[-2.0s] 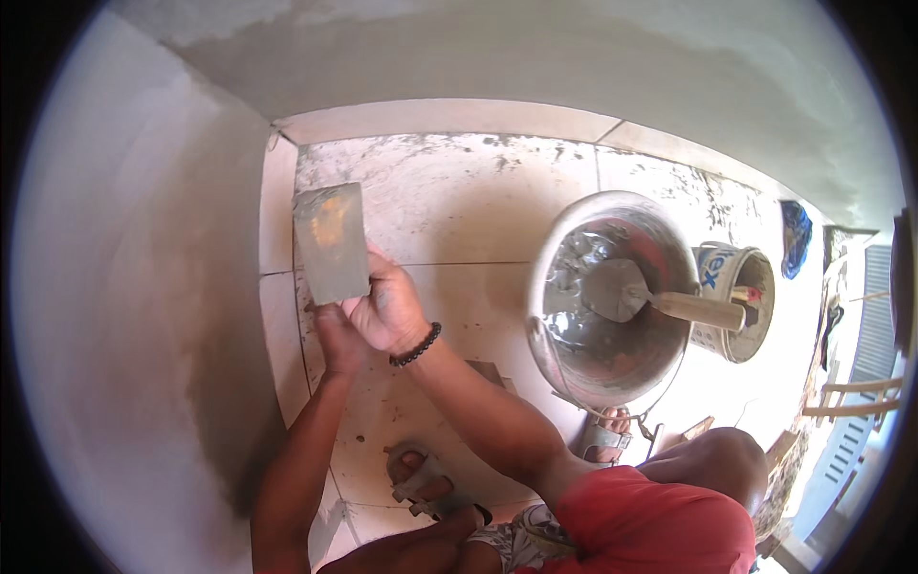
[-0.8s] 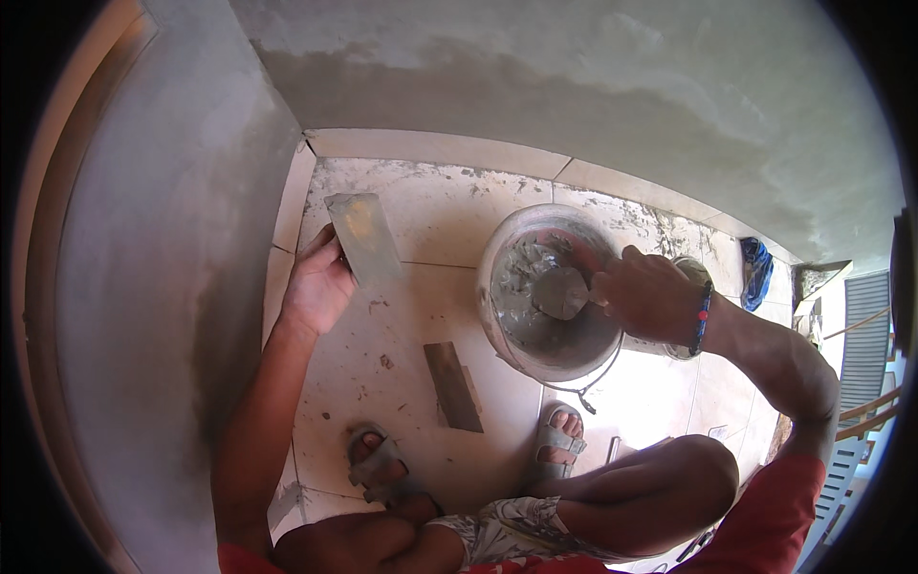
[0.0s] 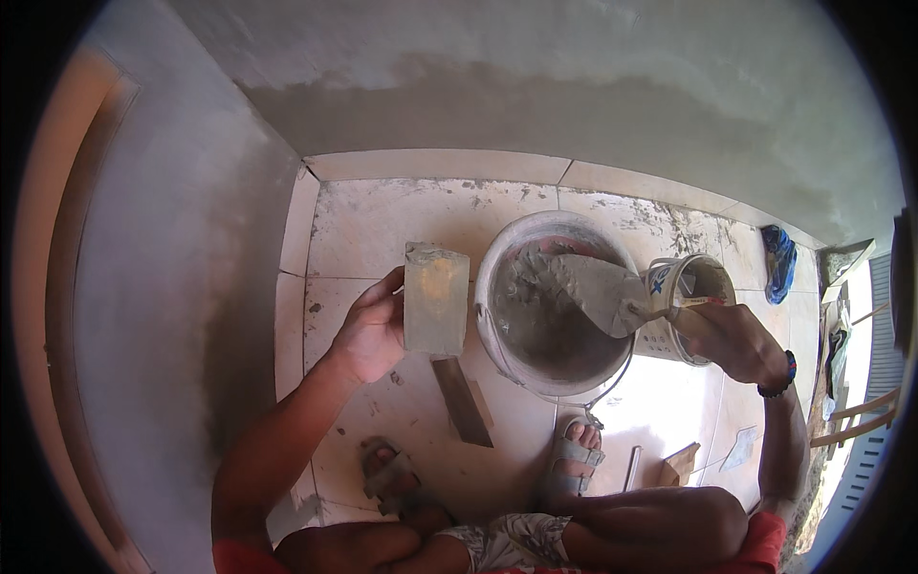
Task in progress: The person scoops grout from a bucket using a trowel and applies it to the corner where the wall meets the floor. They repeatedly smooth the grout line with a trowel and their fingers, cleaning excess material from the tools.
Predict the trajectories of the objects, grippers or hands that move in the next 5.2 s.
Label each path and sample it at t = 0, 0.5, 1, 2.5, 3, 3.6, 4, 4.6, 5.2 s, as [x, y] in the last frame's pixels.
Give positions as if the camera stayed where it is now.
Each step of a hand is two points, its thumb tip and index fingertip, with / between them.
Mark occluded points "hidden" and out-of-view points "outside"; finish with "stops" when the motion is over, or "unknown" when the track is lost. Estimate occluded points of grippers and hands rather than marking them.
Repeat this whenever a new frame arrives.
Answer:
small rectangular float with wooden handle: [436, 300] [527, 306] [523, 313] [524, 310] [517, 333] [520, 337] [515, 337] [513, 330] [528, 344]
pointed metal trowel with wooden handle: [617, 301] [630, 290] [584, 319] [592, 364] [617, 303] [593, 328] [593, 321] [610, 329] [590, 331]
left hand: [408, 291]/[426, 265] [493, 294]/[531, 287] [505, 295]/[547, 265] [495, 304]/[516, 279] [493, 315]/[514, 293] [496, 321]/[509, 299] [490, 314]/[502, 297] [485, 314]/[494, 284] [502, 320]/[513, 294]
right hand: [697, 353]/[692, 315] [635, 364]/[651, 324] [608, 375]/[622, 341] [629, 409]/[633, 380] [639, 387]/[642, 354] [631, 384]/[630, 370] [631, 368]/[625, 363] [630, 385]/[631, 360] [618, 380]/[615, 356]

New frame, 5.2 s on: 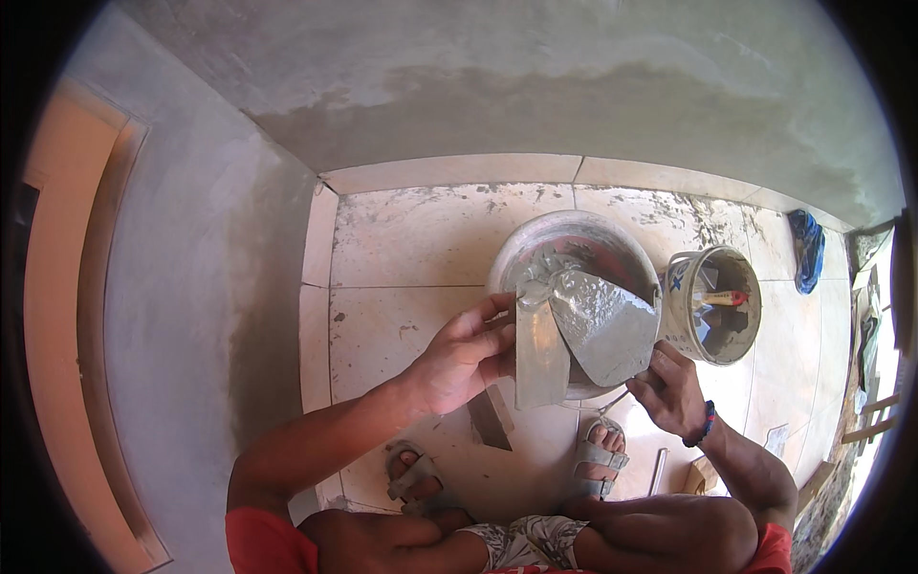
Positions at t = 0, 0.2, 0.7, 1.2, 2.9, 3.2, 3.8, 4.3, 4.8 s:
small rectangular float with wooden handle: [539, 349] [538, 353] [525, 329] [502, 299] [382, 440] [382, 440] [388, 442] [387, 450] [387, 450]
pointed metal trowel with wooden handle: [610, 333] [609, 334] [602, 337] [598, 334] [346, 220] [342, 222] [347, 239] [348, 219] [344, 226]
left hand: [511, 325]/[524, 299] [512, 323]/[528, 302] [510, 316]/[509, 289] [494, 302]/[472, 256] [364, 440]/[362, 428] [365, 440]/[362, 426] [371, 441]/[370, 428] [370, 449]/[372, 438] [371, 448]/[371, 435]
right hand: [637, 383]/[634, 358] [636, 384]/[632, 356] [629, 385]/[624, 359] [619, 395]/[616, 366] [370, 257]/[377, 235] [366, 258]/[373, 233] [370, 275]/[377, 253] [374, 253]/[378, 232] [377, 255]/[377, 233]

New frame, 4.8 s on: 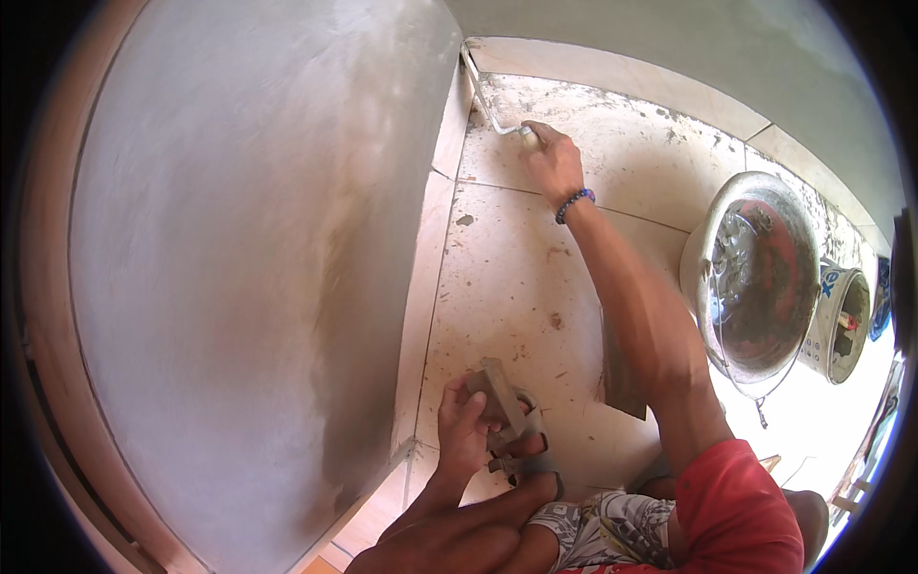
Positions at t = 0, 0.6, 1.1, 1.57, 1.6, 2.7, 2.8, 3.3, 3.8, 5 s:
small rectangular float with wooden handle: [498, 397] [499, 398] [500, 395] [501, 384] [500, 379] [438, 327] [436, 329] [412, 324] [452, 318] [471, 333]
pointed metal trowel with wooden handle: [486, 109] [496, 102] [499, 104] [505, 127] [510, 133] [547, 294] [559, 296] [557, 308] [544, 312] [497, 102]
left hand: [481, 394]/[478, 376] [481, 394]/[480, 378] [481, 392]/[480, 376] [472, 377]/[486, 356] [471, 372]/[486, 353] [416, 346]/[428, 294] [412, 345]/[416, 290] [398, 364]/[336, 305] [440, 347]/[402, 307] [456, 360]/[436, 321]
right hand: [526, 152]/[526, 126] [532, 138]/[531, 115] [538, 156]/[531, 137] [550, 182]/[538, 165] [553, 195]/[539, 176] [621, 303]/[605, 278] [622, 313]/[607, 285] [592, 387]/[567, 378] [584, 387]/[567, 380] [521, 151]/[512, 144]

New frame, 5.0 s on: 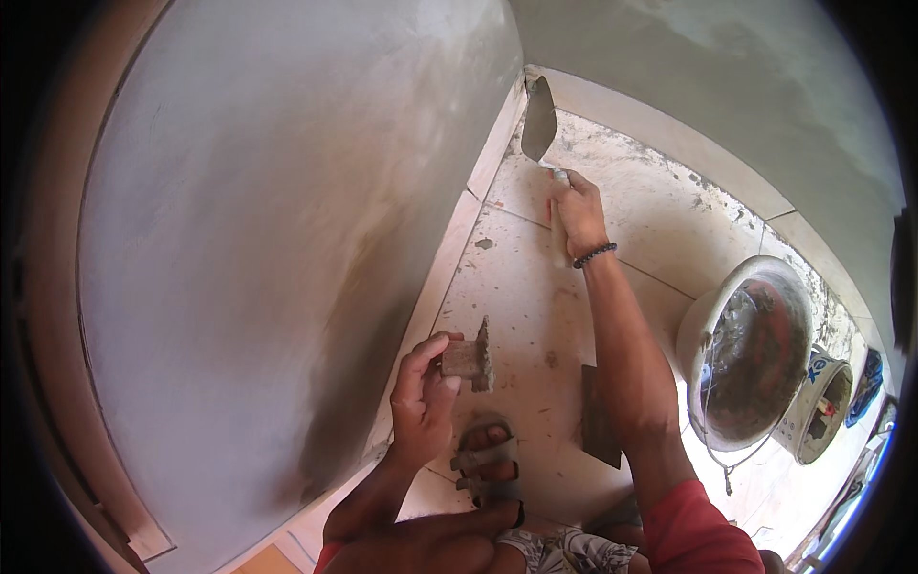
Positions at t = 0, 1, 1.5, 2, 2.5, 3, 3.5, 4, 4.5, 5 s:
pointed metal trowel with wooden handle: [541, 133] [534, 141] [524, 134] [522, 128] [531, 140] [528, 125] [552, 138] [542, 132] [521, 131] [526, 154]
right hand: [553, 187]/[545, 178] [541, 195]/[541, 184] [538, 174]/[537, 181] [531, 171]/[533, 179] [543, 179]/[541, 189] [540, 166]/[540, 175] [565, 188]/[556, 187] [558, 182]/[550, 181] [529, 176]/[529, 167] [533, 201]/[530, 194]

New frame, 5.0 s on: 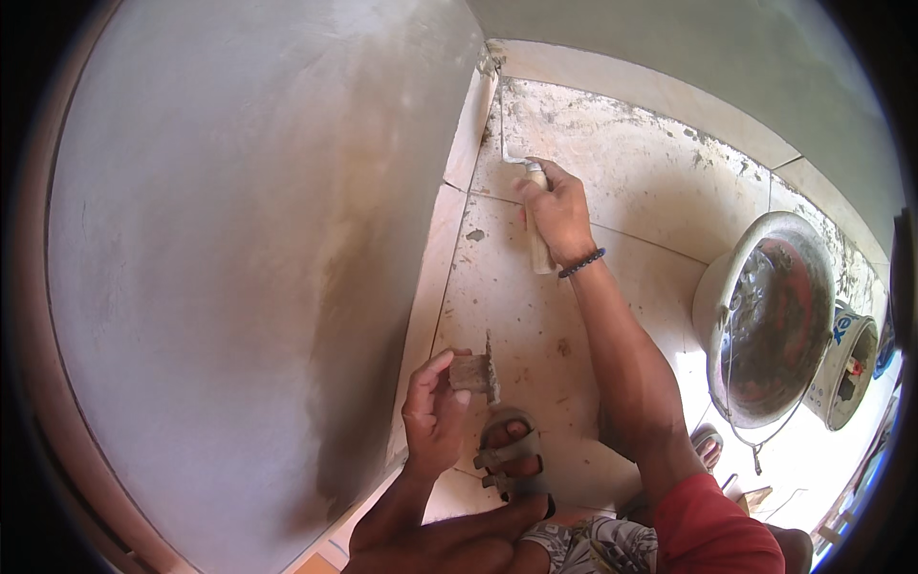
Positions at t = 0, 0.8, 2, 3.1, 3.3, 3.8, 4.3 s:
pointed metal trowel with wooden handle: [505, 135] [494, 112] [497, 115] [500, 111] [499, 116] [523, 142] [555, 252]
left hand: [463, 394]/[450, 357] [466, 399]/[449, 358] [466, 401]/[449, 363] [468, 403]/[450, 363] [468, 402]/[450, 363] [470, 396]/[456, 357] [440, 359]/[466, 322]
right hand: [520, 184]/[516, 176] [510, 158]/[510, 157] [521, 161]/[519, 158] [524, 162]/[522, 168] [528, 168]/[524, 161] [566, 206]/[552, 187] [599, 336]/[588, 298]

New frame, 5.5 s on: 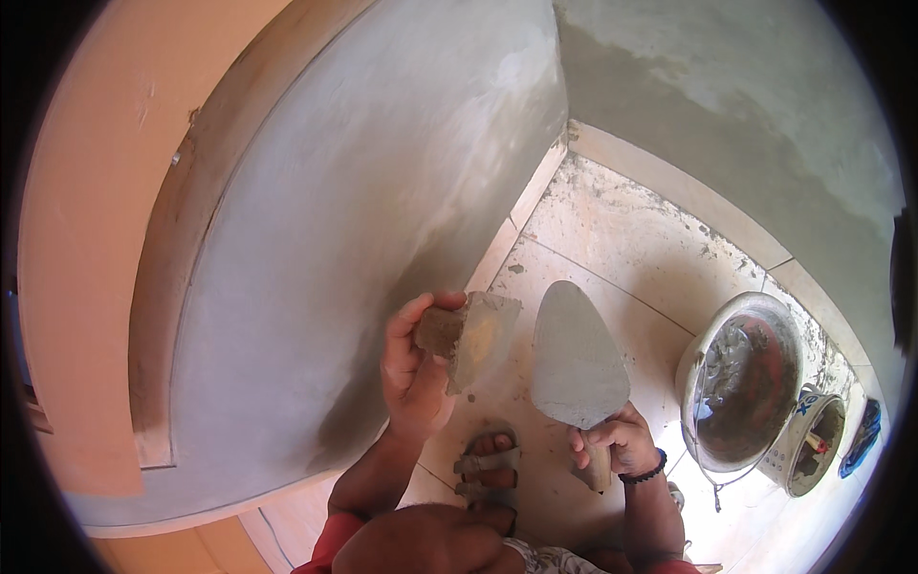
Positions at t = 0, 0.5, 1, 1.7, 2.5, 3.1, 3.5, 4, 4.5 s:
small rectangular float with wooden handle: [476, 339] [509, 344] [501, 329] [516, 329] [521, 318] [534, 367] [524, 369] [489, 356] [497, 347]
pointed metal trowel with wooden handle: [581, 366] [571, 371] [606, 370] [573, 386] [615, 366] [622, 364] [576, 385] stops
left hand: [443, 356]/[425, 298] [480, 356]/[482, 312] [478, 352]/[466, 300] [500, 353]/[487, 304] [506, 355]/[504, 318] [510, 351]/[529, 326] [510, 356]/[536, 329] [466, 350]/[490, 317] [467, 355]/[460, 316]
right hand: [596, 438]/[573, 418] [593, 443]/[564, 417] [622, 437]/[581, 415] [598, 448]/[554, 438] [624, 436]/[580, 426] [625, 432]/[597, 406] [611, 414]/[609, 388] [618, 409]/[611, 389] [596, 449]/[566, 433]

